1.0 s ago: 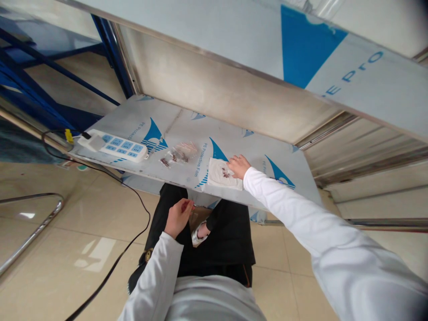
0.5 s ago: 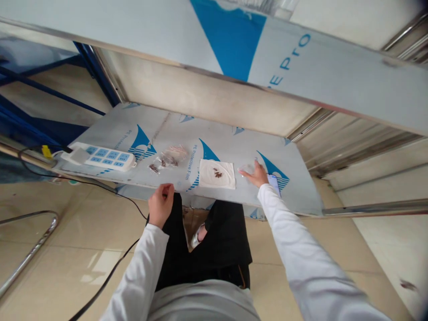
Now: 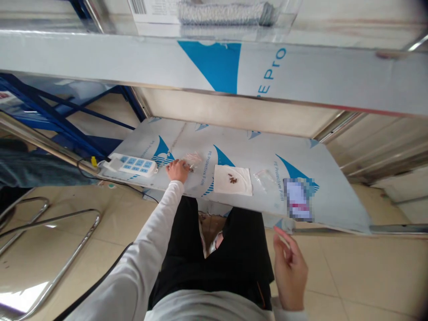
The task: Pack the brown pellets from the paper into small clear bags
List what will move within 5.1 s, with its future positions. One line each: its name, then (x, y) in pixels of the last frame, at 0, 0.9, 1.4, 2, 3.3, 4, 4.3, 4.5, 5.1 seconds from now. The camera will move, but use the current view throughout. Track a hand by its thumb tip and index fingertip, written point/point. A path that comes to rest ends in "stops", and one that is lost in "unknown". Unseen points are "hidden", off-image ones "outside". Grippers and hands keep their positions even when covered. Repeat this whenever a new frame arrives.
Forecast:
small clear zip bag: (179, 167) (225, 201) (225, 222) (229, 233) (230, 176) (259, 169) (264, 175) (264, 175) hidden
small clear zip bag: (175, 171) (175, 171) (175, 171) (175, 171) (175, 171) (175, 171) (173, 170) (172, 172) (223, 211)
left hand: (188, 166)/(186, 164) (227, 209)/(224, 208) (227, 221)/(225, 224) (227, 242)/(224, 251) (196, 217)/(195, 229) (183, 184)/(183, 184) (184, 171)/(184, 168) (179, 171)/(181, 168) (224, 220)/(226, 214)
right hand: (275, 237)/(275, 230) (233, 209)/(232, 200) (228, 237)/(223, 224) (239, 242)/(242, 241) (238, 180)/(235, 173) (257, 177)/(262, 164) (258, 177)/(274, 161) (263, 185)/(278, 175) (231, 213)/(226, 216)

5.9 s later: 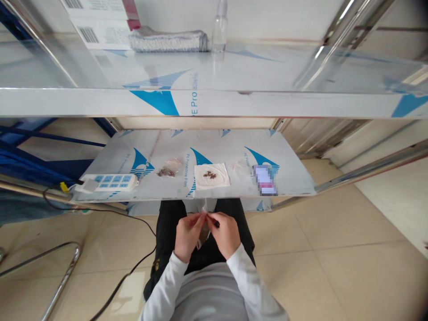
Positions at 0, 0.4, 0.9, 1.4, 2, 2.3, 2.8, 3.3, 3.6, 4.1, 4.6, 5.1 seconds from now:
small clear zip bag: (204, 214) (208, 217) (207, 210) (213, 214) (213, 174) (209, 173) (211, 171) (223, 170) (235, 169) (235, 169) hidden hidden
small clear zip bag: hidden hidden hidden hidden hidden hidden hidden hidden (163, 176) (164, 176) (186, 180) (194, 200)
left hand: (208, 216)/(208, 215) (206, 221)/(207, 224) (206, 218)/(207, 221) (204, 212)/(204, 214) (181, 225)/(181, 232) (180, 245)/(181, 253) (177, 236)/(178, 242) (175, 176)/(173, 173) (170, 177)/(170, 175) (171, 180)/(170, 177) (179, 189)/(179, 185) (199, 205)/(202, 206)
right hand: (209, 217)/(204, 219) (218, 218)/(215, 222) (210, 235)/(217, 203) (213, 224)/(210, 205) (217, 180)/(213, 170) (217, 176)/(212, 171) (217, 172)/(212, 168) unknown

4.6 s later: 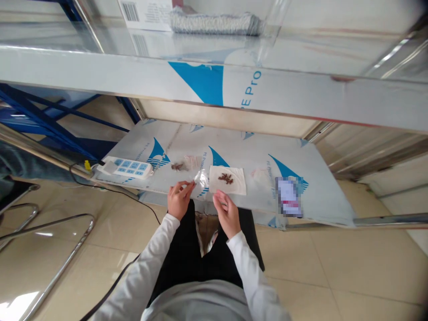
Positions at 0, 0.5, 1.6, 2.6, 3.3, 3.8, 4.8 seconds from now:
small clear zip bag: (200, 180) (208, 205) (228, 231) (230, 176) (227, 177) (228, 176) (230, 171)
left hand: (192, 188)/(192, 183) (213, 212)/(214, 213) (220, 226)/(222, 237) (189, 209)/(189, 216) (200, 217)/(203, 224) (200, 218)/(207, 222) (202, 210)/(208, 215)
right hand: (214, 199)/(214, 194) (213, 223)/(208, 210) (218, 258)/(215, 219) (236, 178)/(230, 170) (232, 179)/(226, 170) (233, 179)/(227, 170) (234, 174)/(226, 164)

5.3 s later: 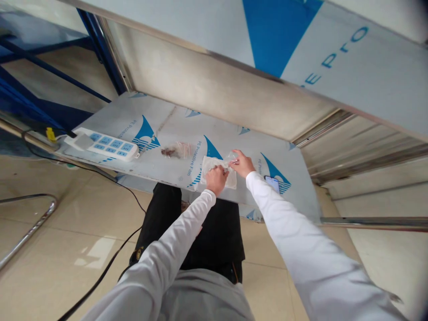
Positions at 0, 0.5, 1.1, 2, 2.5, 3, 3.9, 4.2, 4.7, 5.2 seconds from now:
small clear zip bag: (229, 160) (228, 166) (227, 165) (224, 167) hidden hidden hidden hidden hidden hidden
small clear zip bag: hidden hidden hidden hidden hidden (174, 154) (184, 167) (183, 167) (177, 177) (204, 210)
left hand: (228, 172)/(224, 171) (226, 170)/(223, 170) (219, 170)/(218, 172) (219, 169)/(219, 169) (188, 165)/(187, 163) (183, 157)/(183, 157) (185, 172)/(185, 172) (167, 170)/(163, 169) (172, 182)/(172, 185) (209, 213)/(207, 218)
right hand: (230, 164)/(231, 151) (229, 163)/(229, 154) (233, 161)/(231, 164) (223, 164)/(224, 165) unknown

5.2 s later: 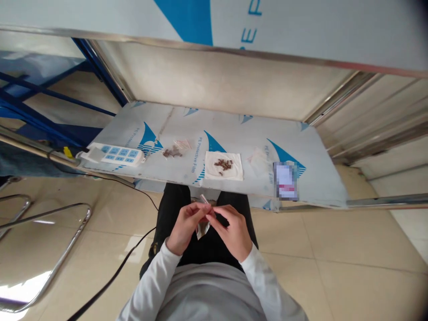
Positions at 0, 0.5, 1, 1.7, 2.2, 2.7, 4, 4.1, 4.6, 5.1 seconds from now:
small clear zip bag: (205, 204) (218, 204) (228, 197) (227, 162) (242, 152) (255, 159) hidden hidden hidden hidden
small clear zip bag: hidden hidden hidden hidden hidden (169, 156) (203, 198) (202, 202) (206, 206) (207, 214)
left hand: (210, 207)/(210, 211) (217, 209)/(214, 218) (221, 193)/(216, 205) (198, 181)/(198, 190) (184, 169)/(183, 170) (178, 159)/(178, 156) (207, 205)/(209, 204) (209, 207)/(212, 207) (211, 205)/(210, 212) (215, 209)/(212, 214)
right hand: (210, 216)/(207, 210) (226, 202)/(222, 206) (221, 209)/(221, 192) (233, 164)/(226, 158) (241, 158)/(240, 149) (247, 162)/(257, 148) (207, 213)/(202, 202) (209, 217)/(205, 203) (214, 214)/(208, 213) (214, 211)/(212, 220)

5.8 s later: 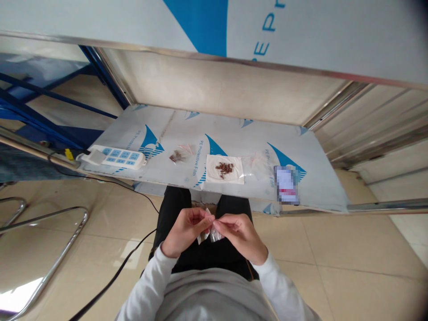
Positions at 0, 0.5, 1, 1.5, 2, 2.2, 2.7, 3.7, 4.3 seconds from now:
small clear zip bag: (213, 229) (214, 229) (218, 205) (228, 164) (225, 163) (231, 160) (260, 160) (256, 165) (258, 161)
small clear zip bag: hidden hidden hidden hidden hidden hidden (176, 159) (178, 163) (209, 174)
left hand: (216, 217)/(212, 226) (208, 223)/(205, 233) (202, 198)/(199, 211) (194, 207)/(191, 223) (192, 203)/(191, 215) (192, 201)/(190, 210) (182, 161)/(177, 154) (182, 162)/(181, 161) (201, 182)/(202, 181)
right hand: (214, 225)/(212, 237) (221, 237)/(223, 219) (217, 214)/(217, 196) (232, 168)/(228, 161) (228, 159)/(226, 160) (233, 161)/(230, 157) (253, 164)/(265, 153) (252, 167)/(264, 158) (236, 174)/(229, 170)

